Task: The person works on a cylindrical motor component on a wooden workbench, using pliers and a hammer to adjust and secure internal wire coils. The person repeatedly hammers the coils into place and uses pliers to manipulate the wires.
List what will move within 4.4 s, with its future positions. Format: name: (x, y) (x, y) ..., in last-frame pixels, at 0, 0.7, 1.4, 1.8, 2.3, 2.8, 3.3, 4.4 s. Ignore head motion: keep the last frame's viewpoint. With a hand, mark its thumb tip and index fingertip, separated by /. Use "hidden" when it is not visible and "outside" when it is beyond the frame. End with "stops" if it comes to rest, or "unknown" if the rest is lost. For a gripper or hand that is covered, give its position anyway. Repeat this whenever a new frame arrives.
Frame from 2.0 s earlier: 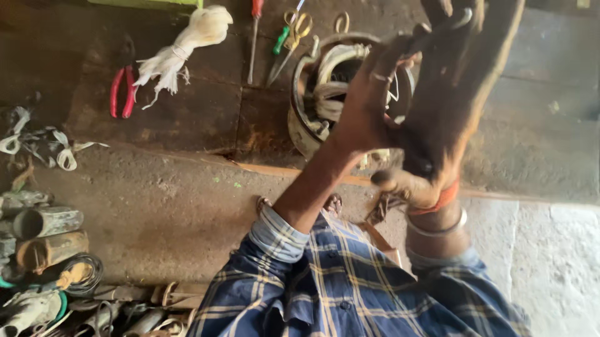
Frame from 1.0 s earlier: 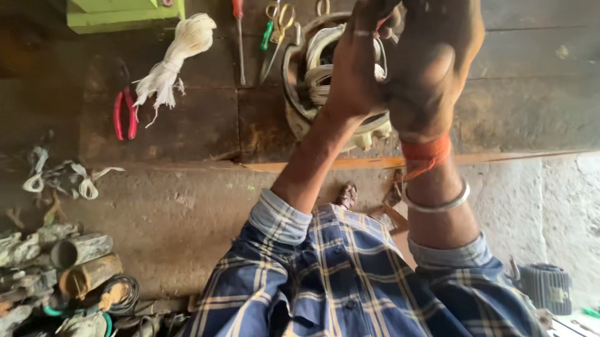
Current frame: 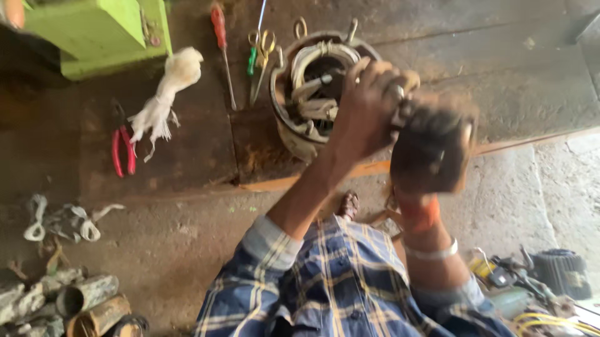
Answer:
large cable cutter with worn red handles: (401, 108) (342, 159) (439, 122) (425, 101) stops
left hand: (396, 117)/(407, 77) (316, 71)/(321, 64) (308, 81)/(298, 71) (286, 70)/(266, 56) (274, 59)/(254, 49) (297, 63)/(292, 54) (288, 57)/(293, 93) (314, 103)/(298, 77)
right hand: (474, 124)/(439, 126) (336, 196)/(331, 175) (437, 137)/(452, 119) (353, 70)/(344, 63) (327, 92)/(333, 90) (344, 87)/(334, 77) (354, 62)/(343, 50) (414, 65)/(416, 53)

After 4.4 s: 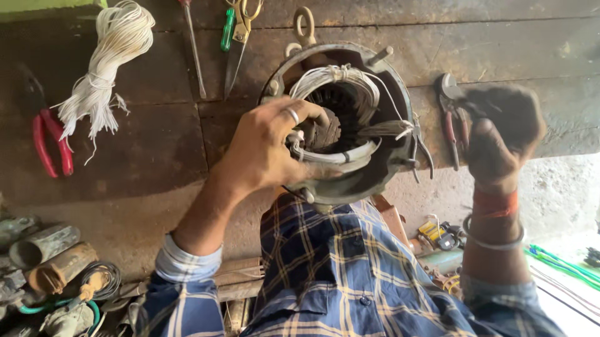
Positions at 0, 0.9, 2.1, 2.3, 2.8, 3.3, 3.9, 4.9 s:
large cable cutter with worn red handles: (455, 117) (450, 131) (492, 171) (414, 163) (371, 168) (393, 232) (416, 291) (418, 248)
left hand: (339, 176)/(321, 125) (304, 166)/(320, 81) (333, 162)/(327, 149) (340, 162)/(338, 148) (340, 165)/(340, 149) (389, 256)/(450, 212) (435, 259)/(433, 208) (434, 234)/(419, 164)
right hand: (472, 123)/(479, 104) (448, 169)/(463, 161) outside/(588, 277) outside/(483, 312) (352, 317)/(371, 302) outside/(394, 303) outside/(447, 333) outside/(423, 309)

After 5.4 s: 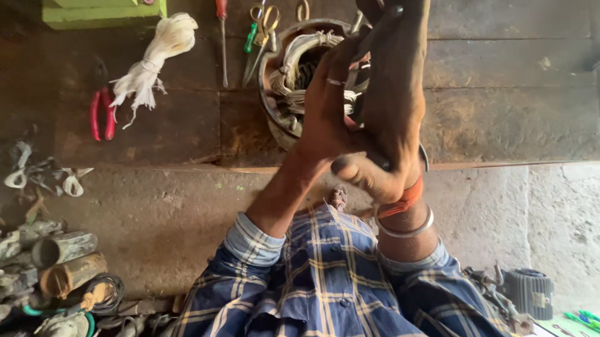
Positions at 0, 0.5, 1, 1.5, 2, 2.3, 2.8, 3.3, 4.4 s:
large cable cutter with worn red handles: (356, 98) (366, 114) (342, 101) (349, 111) (335, 87) (335, 84) (350, 98) (367, 65) (377, 173)
left hand: (376, 102)/(352, 44) (398, 152)/(385, 61) (394, 146)/(369, 54) (383, 131)/(363, 52) (389, 142)/(357, 49) (383, 154)/(358, 56) (368, 116)/(353, 58) (397, 82)/(370, 39) (368, 166)/(383, 120)
right hand: (351, 166)/(419, 15) (385, 152)/(465, 45) (337, 210)/(420, 74) (368, 131)/(427, 18) (313, 170)/(416, 26) (294, 184)/(397, 17) (325, 170)/(376, 90) unknown

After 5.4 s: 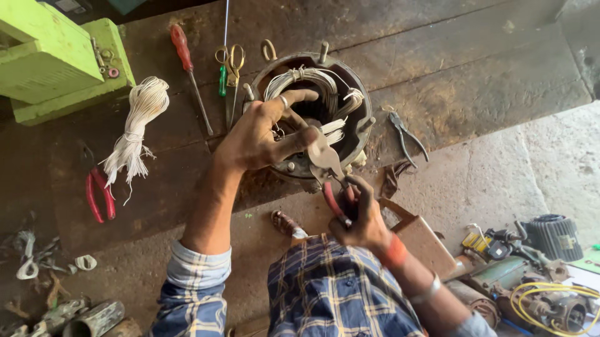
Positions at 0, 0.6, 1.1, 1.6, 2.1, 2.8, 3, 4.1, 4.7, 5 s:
large cable cutter with worn red handles: (332, 176) (441, 124) (423, 83) (405, 88) stops
left hand: (305, 137)/(312, 97) (274, 103)/(281, 100) (295, 124)/(281, 103) (268, 112)/(220, 69) (261, 119)/(232, 97) (297, 159)/(283, 112) (294, 158)/(283, 118) (288, 141)/(280, 134) (288, 135)/(274, 122) (296, 134)/(283, 117)
right hand: (335, 213)/(348, 175) (426, 163)/(443, 148) (403, 104)/(412, 86) (282, 121)/(253, 94) (338, 104)/(339, 86) (323, 144)/(327, 63) (317, 142)/(326, 71) (324, 135)/(331, 92) (335, 77)/(314, 74) (317, 122)/(307, 118)

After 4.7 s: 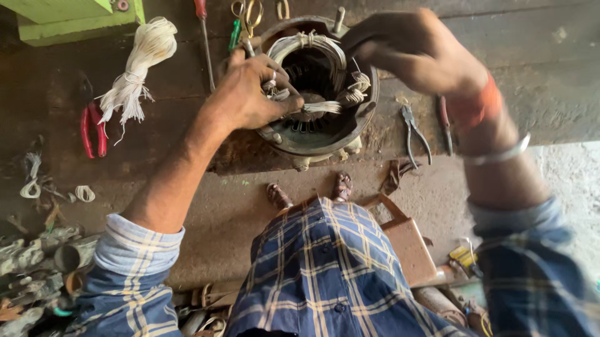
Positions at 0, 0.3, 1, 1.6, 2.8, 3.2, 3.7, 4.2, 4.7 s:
large cable cutter with worn red handles: (444, 114) (444, 114) (444, 114) (444, 114) (473, 141) (484, 102) (410, 113) (291, 146) (285, 156)
left hand: (297, 116)/(285, 98) (305, 118)/(297, 95) (299, 116)/(293, 102) (299, 127)/(294, 105) (311, 121)/(284, 97) (299, 104)/(276, 100) (282, 99)/(281, 82) (311, 76)/outside (326, 146)/(347, 46)
right hand: (362, 67)/(339, 56) (331, 109)/(322, 102) (311, 104)/(315, 114) (351, 90)/(360, 105) (488, 162)/(491, 162) (538, 93)/(526, 94) (572, 285)/(494, 228) (384, 259)/(345, 212) (336, 263)/(318, 224)

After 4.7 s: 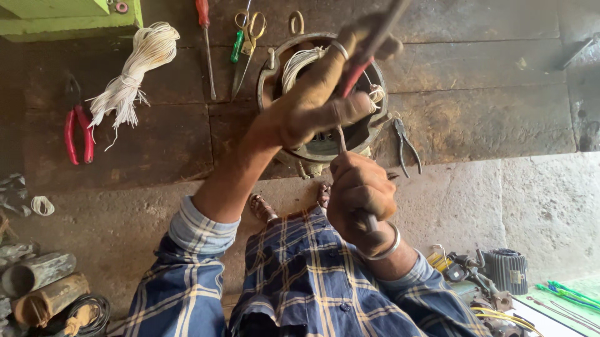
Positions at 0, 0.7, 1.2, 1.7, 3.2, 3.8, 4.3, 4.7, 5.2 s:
large cable cutter with worn red handles: (347, 108) (374, 109) (382, 127) (380, 96) (403, 128) (391, 96) (431, 99) (420, 119) (409, 139)
left hand: (365, 116)/(384, 27) (368, 100)/(349, 52) (400, 151)/(367, 79) (374, 100)/(373, 49) (417, 143)/(390, 74) (348, 89)/(351, 52) (394, 114)/(382, 76) (410, 127)/(400, 97) (394, 153)/(403, 127)
right hand: (379, 225)/(346, 201) (387, 199)/(456, 18) (373, 213)/(432, 68) (390, 120)/outside (366, 189)/(458, 68) (362, 109)/(425, 26) (387, 164)/(513, 36) outside (443, 172)/(422, 169)

